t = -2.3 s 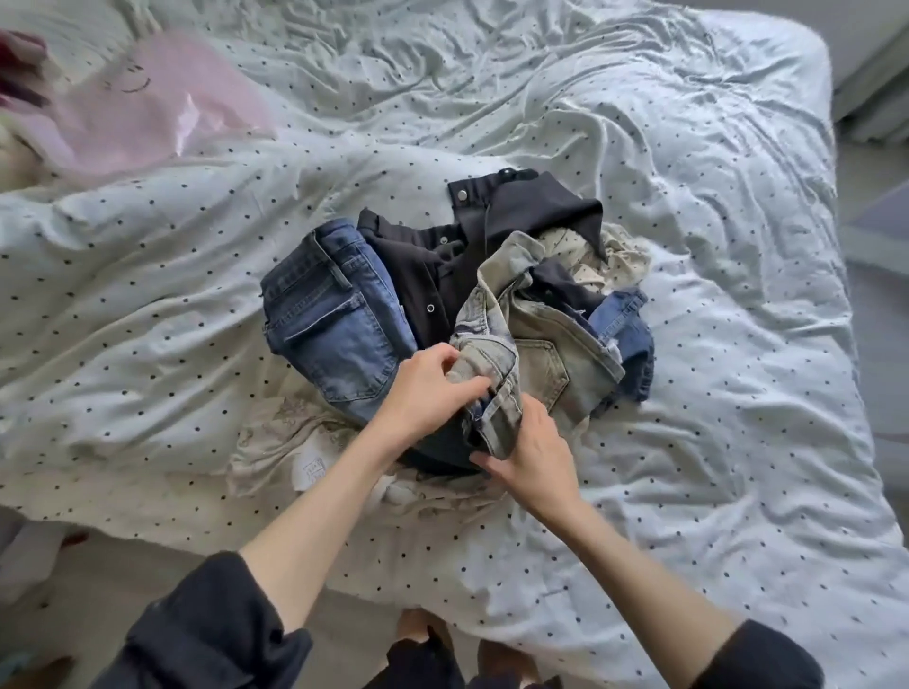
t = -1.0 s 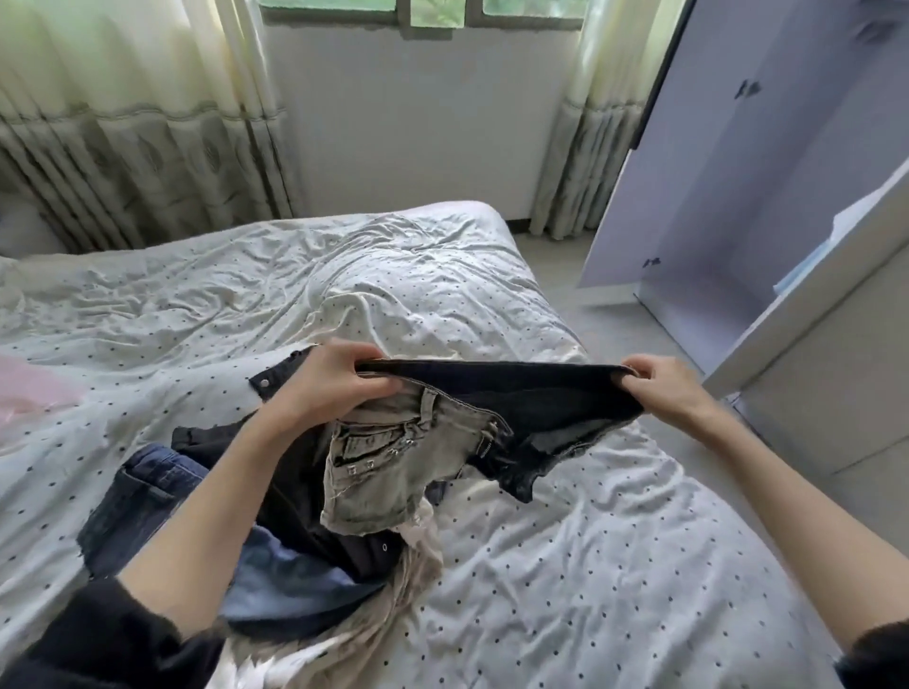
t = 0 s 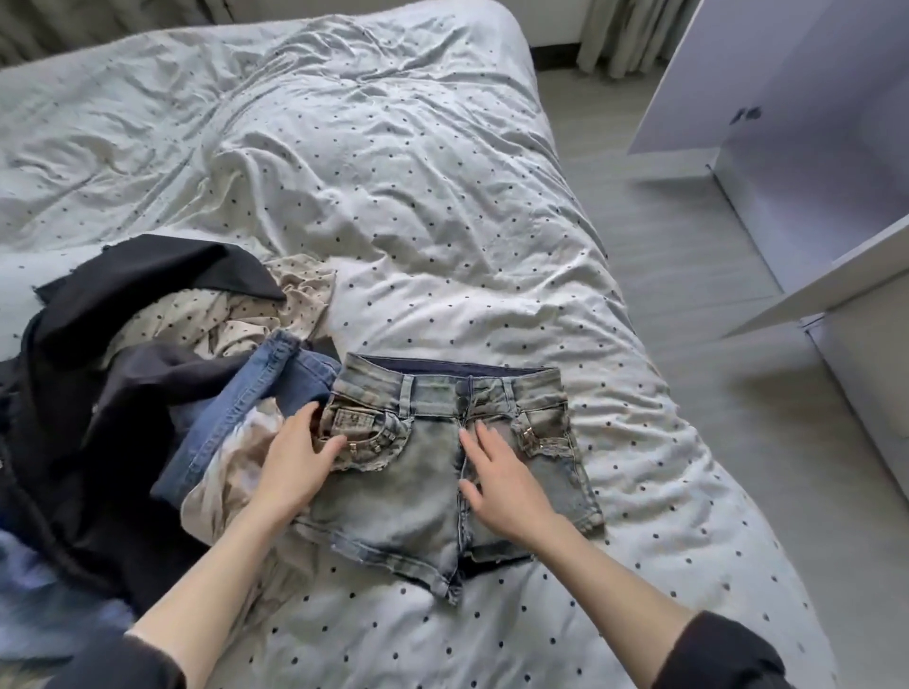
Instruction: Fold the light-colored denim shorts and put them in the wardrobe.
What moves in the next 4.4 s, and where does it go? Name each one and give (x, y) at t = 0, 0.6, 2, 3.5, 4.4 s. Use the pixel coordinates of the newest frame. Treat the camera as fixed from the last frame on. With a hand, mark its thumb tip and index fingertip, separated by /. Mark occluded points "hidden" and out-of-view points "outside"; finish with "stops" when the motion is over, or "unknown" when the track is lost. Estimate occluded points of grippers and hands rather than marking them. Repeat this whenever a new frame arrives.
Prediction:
light-colored denim shorts: (447, 466) (516, 477) (526, 497) (532, 407) outside
left hand: (343, 434)/(313, 400) (497, 408)/(487, 371) (477, 531)/(473, 535) (507, 414)/(517, 402) outside
right hand: (459, 473)/(461, 420) (572, 423)/(546, 423) (589, 534)/(603, 550) (569, 446)/(560, 421) outside

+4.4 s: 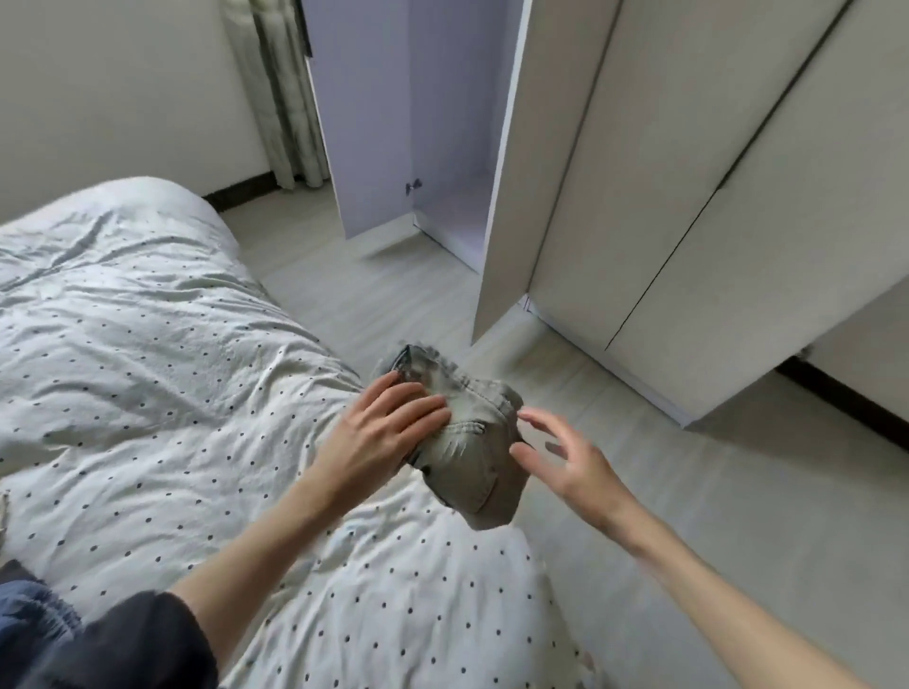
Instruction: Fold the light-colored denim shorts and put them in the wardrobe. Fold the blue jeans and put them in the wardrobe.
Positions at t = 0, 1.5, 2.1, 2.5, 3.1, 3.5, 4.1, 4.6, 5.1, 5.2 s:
light-colored denim shorts: (462, 433) (341, 12) outside outside outside outside outside hidden hidden hidden
left hand: (422, 431)/(446, 409) outside outside outside outside outside outside outside (462, 71)/(459, 72) (472, 103)/(463, 92)
right hand: (503, 443)/(507, 405) outside outside outside outside outside outside outside (443, 95)/(461, 112) (441, 122)/(459, 139)

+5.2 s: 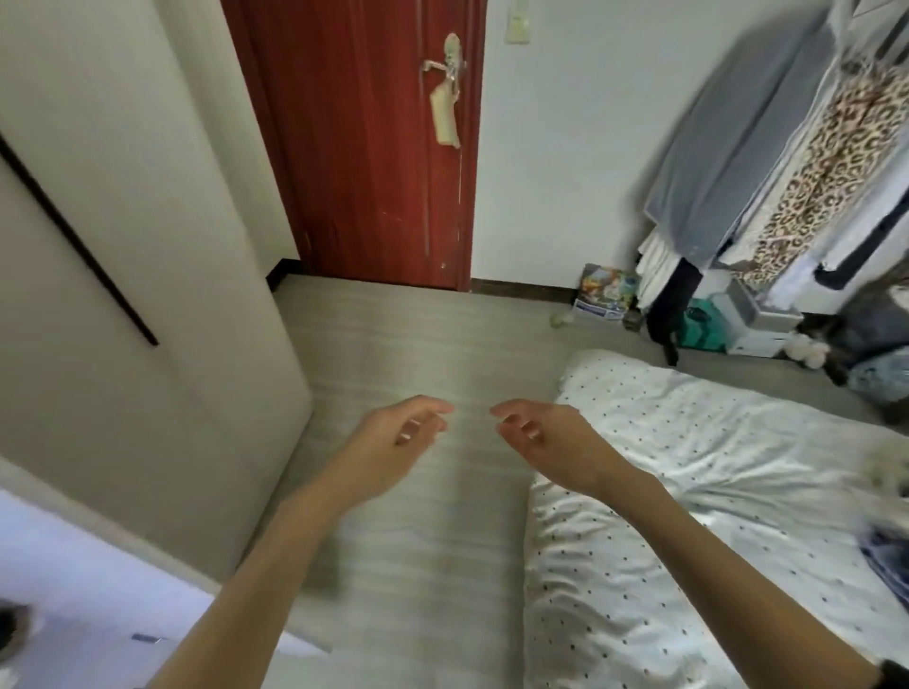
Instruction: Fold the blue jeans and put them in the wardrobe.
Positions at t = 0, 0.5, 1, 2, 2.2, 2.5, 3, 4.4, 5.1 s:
blue jeans: (888, 561) (888, 561) (888, 561) (888, 561) (888, 561) (888, 561) outside outside outside
left hand: (433, 420)/(456, 411) (522, 238)/(534, 233) (669, 195)/(677, 194) outside outside outside outside outside outside
right hand: (501, 424)/(490, 412) (570, 252)/(567, 253) (696, 216)/(697, 219) outside outside outside outside outside outside

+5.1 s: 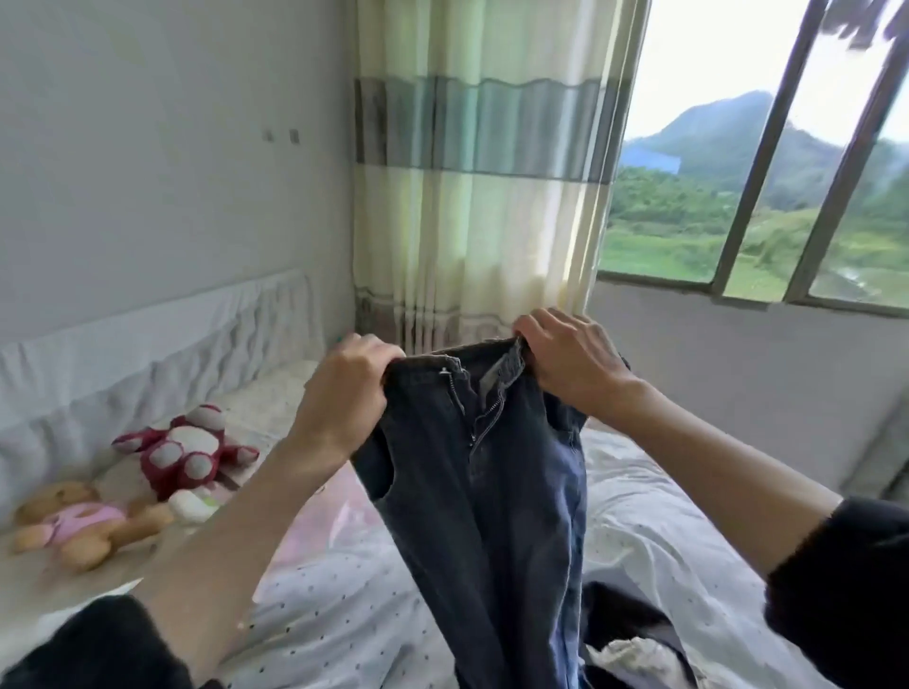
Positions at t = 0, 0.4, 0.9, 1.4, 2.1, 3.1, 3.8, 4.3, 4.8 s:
blue jeans: (497, 540) (731, 299) (840, 299) (898, 681) (748, 677) outside outside outside outside
left hand: (370, 366)/(401, 356) outside outside (733, 408)/(772, 415) (701, 581)/(707, 552) outside outside outside outside
right hand: (540, 342)/(519, 324) outside outside outside (806, 638)/(798, 604) outside outside outside outside

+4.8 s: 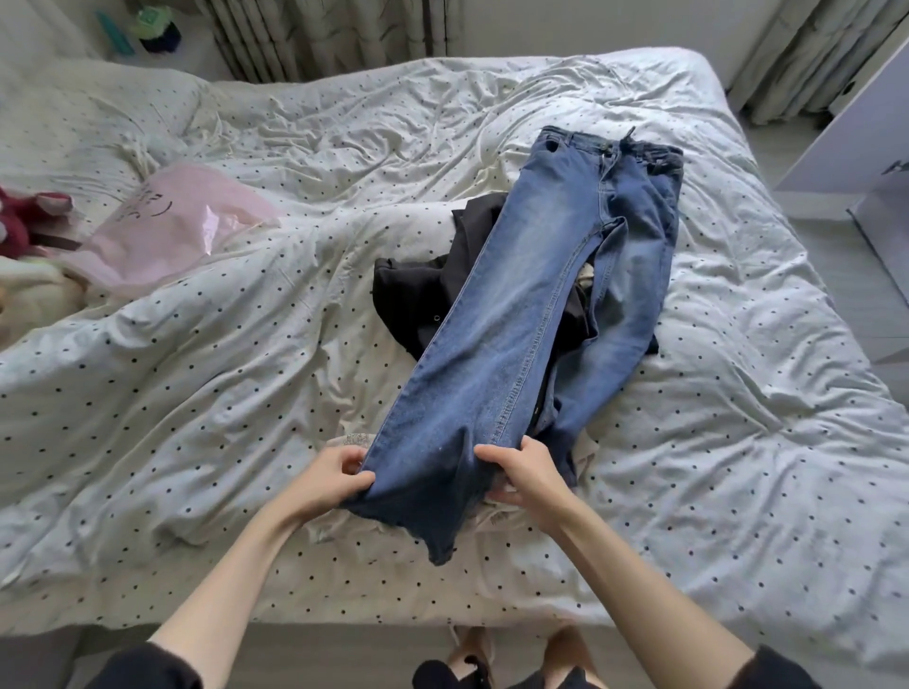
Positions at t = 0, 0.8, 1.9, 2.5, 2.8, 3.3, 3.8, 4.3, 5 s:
blue jeans: (533, 320) (538, 324) (543, 336) (541, 376) (532, 364) (532, 364) (532, 362) (560, 369) (597, 371)
left hand: (367, 480)/(372, 484) (390, 472)/(389, 444) (557, 504)/(549, 506) (526, 651)/(519, 672) outside (409, 502)/(408, 485) (415, 401)/(400, 414) (498, 446)/(507, 421) (570, 560)/(578, 541)
right hand: (475, 447)/(481, 439) (541, 488)/(532, 492) (664, 533)/(661, 550) outside outside (543, 543)/(548, 511) (470, 433)/(488, 390) (561, 435)/(545, 428) (630, 551)/(629, 563)

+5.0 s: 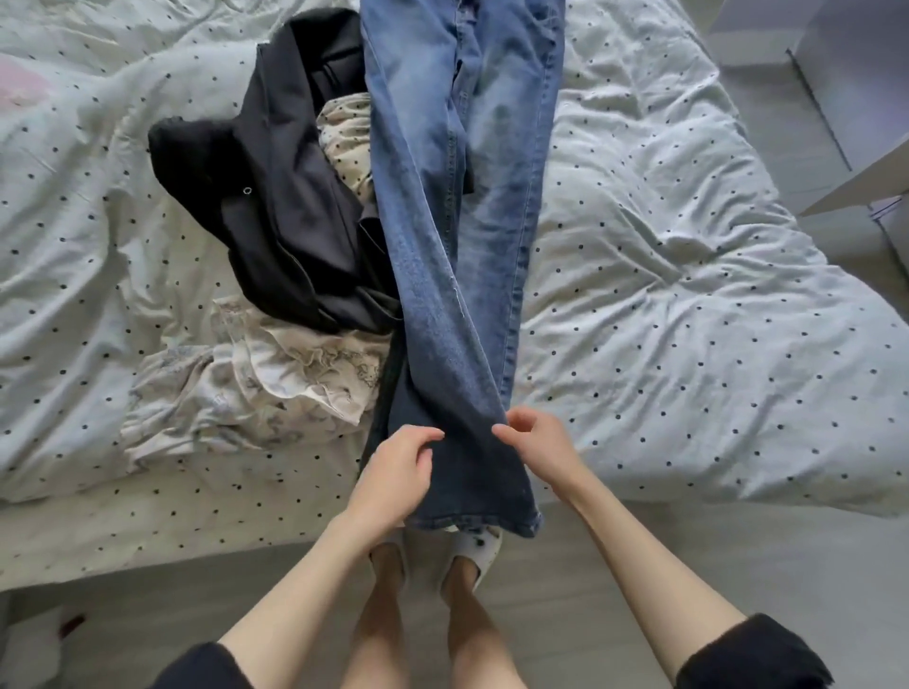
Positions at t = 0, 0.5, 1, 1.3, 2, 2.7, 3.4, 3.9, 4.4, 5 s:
blue jeans: (462, 234) (461, 257) (468, 254) (469, 258) (466, 219) (471, 161) (486, 179) (482, 158) (504, 153) (508, 137)
black garment with snap buttons: (284, 185) (284, 185) (284, 185) (284, 185) (284, 185) (293, 177) (266, 179) (276, 131) (288, 120) (303, 58)
cream polka-dot garment: (348, 142) (348, 142) (348, 142) (348, 142) (348, 142) (369, 119) (365, 126) (361, 103) (373, 112) (365, 110)
left hand: (426, 446)/(440, 426) (388, 423)/(386, 424) (378, 441)/(375, 443) (372, 472)/(368, 474) (395, 307)/(414, 294) (412, 191)/(419, 165) (337, 197)/(352, 181) (438, 139)/(440, 125) (429, 122)/(426, 127) (476, 93)/(473, 102)
right hand: (494, 427)/(496, 439) (508, 428)/(512, 434) (520, 456)/(525, 470) (507, 476)/(511, 482) (495, 301)/(493, 300) (452, 185)/(461, 186) (538, 195)/(542, 194) (472, 120)/(480, 132) (562, 143)/(571, 148) (555, 135)/(558, 137)

